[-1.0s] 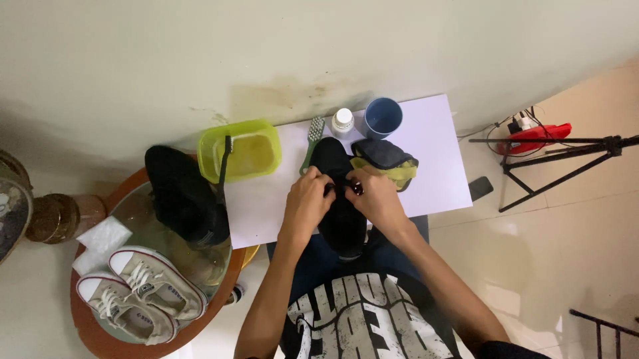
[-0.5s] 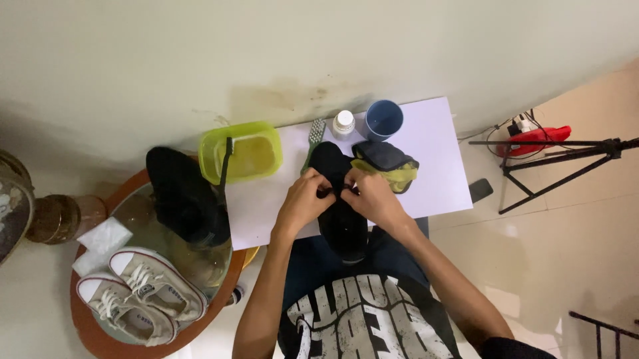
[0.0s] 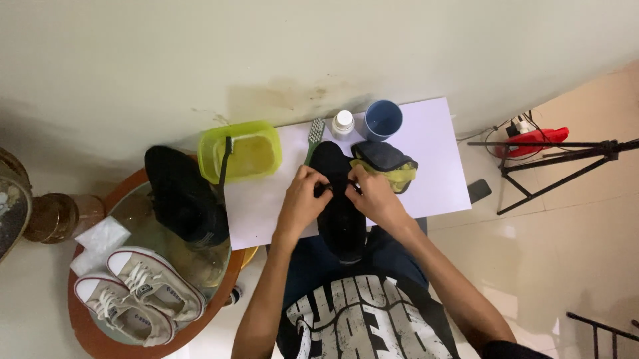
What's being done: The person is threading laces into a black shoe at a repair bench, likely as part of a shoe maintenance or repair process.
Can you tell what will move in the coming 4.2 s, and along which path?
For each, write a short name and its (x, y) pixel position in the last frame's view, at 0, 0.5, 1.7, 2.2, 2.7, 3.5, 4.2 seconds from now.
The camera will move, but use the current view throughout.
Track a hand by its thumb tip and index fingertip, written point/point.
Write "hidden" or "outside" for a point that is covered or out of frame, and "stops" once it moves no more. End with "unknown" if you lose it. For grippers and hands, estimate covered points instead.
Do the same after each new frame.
left hand: (329, 191)/(327, 184) (326, 188)/(327, 178) (331, 193)/(328, 188) (330, 191)/(330, 195) (345, 233)/(344, 187) (335, 229)/(337, 205) (319, 202)/(320, 183)
right hand: (349, 186)/(351, 179) (351, 187)/(340, 178) (340, 191)/(343, 183) (336, 193)/(342, 189) (350, 233)/(350, 178) (354, 219)/(355, 187) (355, 218)/(356, 197)

